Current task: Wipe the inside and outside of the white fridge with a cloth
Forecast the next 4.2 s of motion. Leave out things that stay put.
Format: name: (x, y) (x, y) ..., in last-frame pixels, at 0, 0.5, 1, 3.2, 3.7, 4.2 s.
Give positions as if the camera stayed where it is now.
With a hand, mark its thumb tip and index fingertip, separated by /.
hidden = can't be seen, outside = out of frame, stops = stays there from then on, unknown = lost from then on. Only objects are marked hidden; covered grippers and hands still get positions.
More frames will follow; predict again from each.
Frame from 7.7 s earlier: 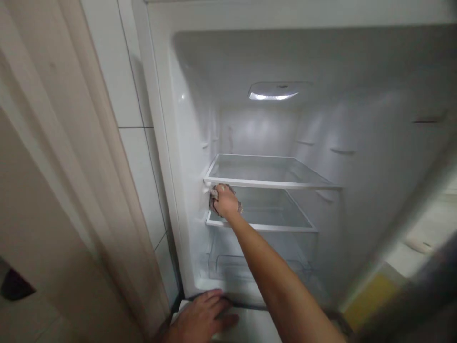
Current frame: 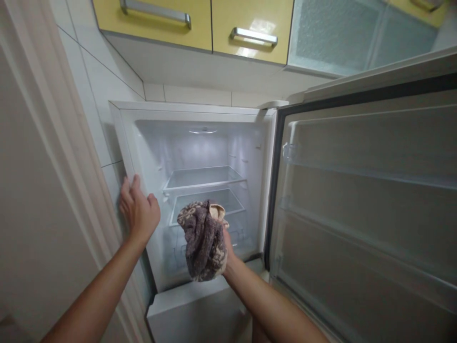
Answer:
brown patterned cloth: (204, 240) (222, 302) (201, 182) (220, 165) (232, 166) (249, 167)
right hand: (212, 218)/(195, 224) (234, 286)/(230, 279) (221, 272)/(218, 267) unknown

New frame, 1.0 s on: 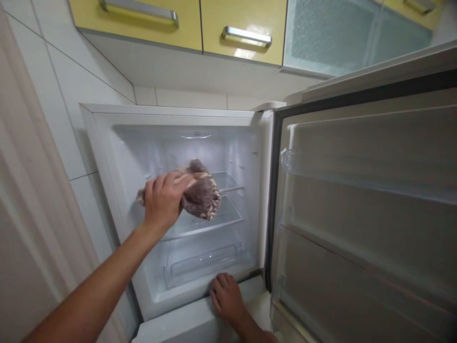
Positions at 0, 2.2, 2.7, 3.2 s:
brown patterned cloth: (191, 193) (215, 172) (228, 173) (246, 174)
left hand: (184, 191)/(189, 184) (218, 172)/(216, 169) unknown

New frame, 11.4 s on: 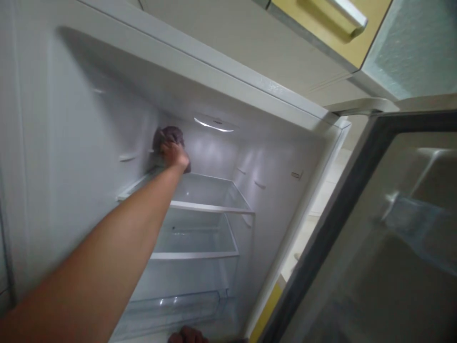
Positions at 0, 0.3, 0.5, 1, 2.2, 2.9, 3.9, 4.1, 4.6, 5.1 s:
brown patterned cloth: (170, 145) (197, 160) (218, 172) hidden (159, 222) (200, 232) (208, 233) (184, 237) (170, 219) (194, 224)

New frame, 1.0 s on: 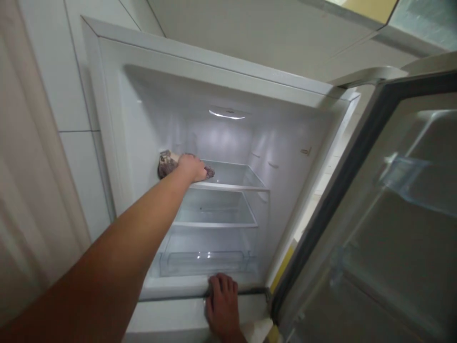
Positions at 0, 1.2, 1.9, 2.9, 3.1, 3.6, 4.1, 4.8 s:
brown patterned cloth: hidden (193, 197) (224, 209) (231, 210) (212, 212) (199, 199) (218, 203) (200, 223)
right hand: (214, 300)/(209, 282) (212, 309)/(208, 282) (211, 313)/(209, 282) (209, 315)/(209, 283) (208, 314)/(209, 282) (209, 315)/(209, 283) (209, 315)/(209, 283) (215, 312)/(210, 281)

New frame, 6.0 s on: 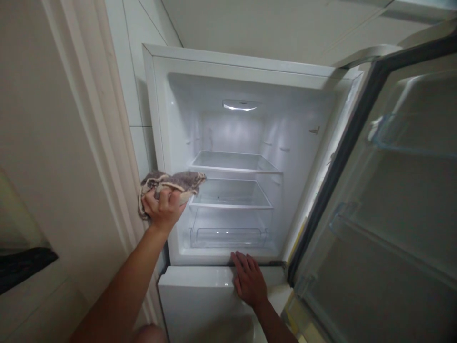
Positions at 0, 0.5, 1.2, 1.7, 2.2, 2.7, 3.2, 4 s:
brown patterned cloth: (169, 191) (173, 241) (201, 268) (209, 271) (188, 270) (208, 271) (202, 272) (201, 277)
clear plastic fridge drawer: (228, 237) (228, 237) (228, 237) (228, 237) (228, 237) (228, 237) (228, 237) (225, 252)
left hand: (187, 194)/(176, 194) (180, 245)/(179, 239) (214, 278)/(215, 262) (224, 281)/(224, 266) (216, 269)/(210, 267) (225, 275)/(221, 271) (214, 274)/(213, 268) (212, 273)/(211, 272)
right hand: (240, 275)/(232, 254) (239, 276)/(232, 254) (238, 277)/(232, 254) (238, 277)/(234, 254) (238, 277)/(233, 254) (238, 276)/(234, 254) (236, 249)/(235, 242) (220, 245)/(240, 242)

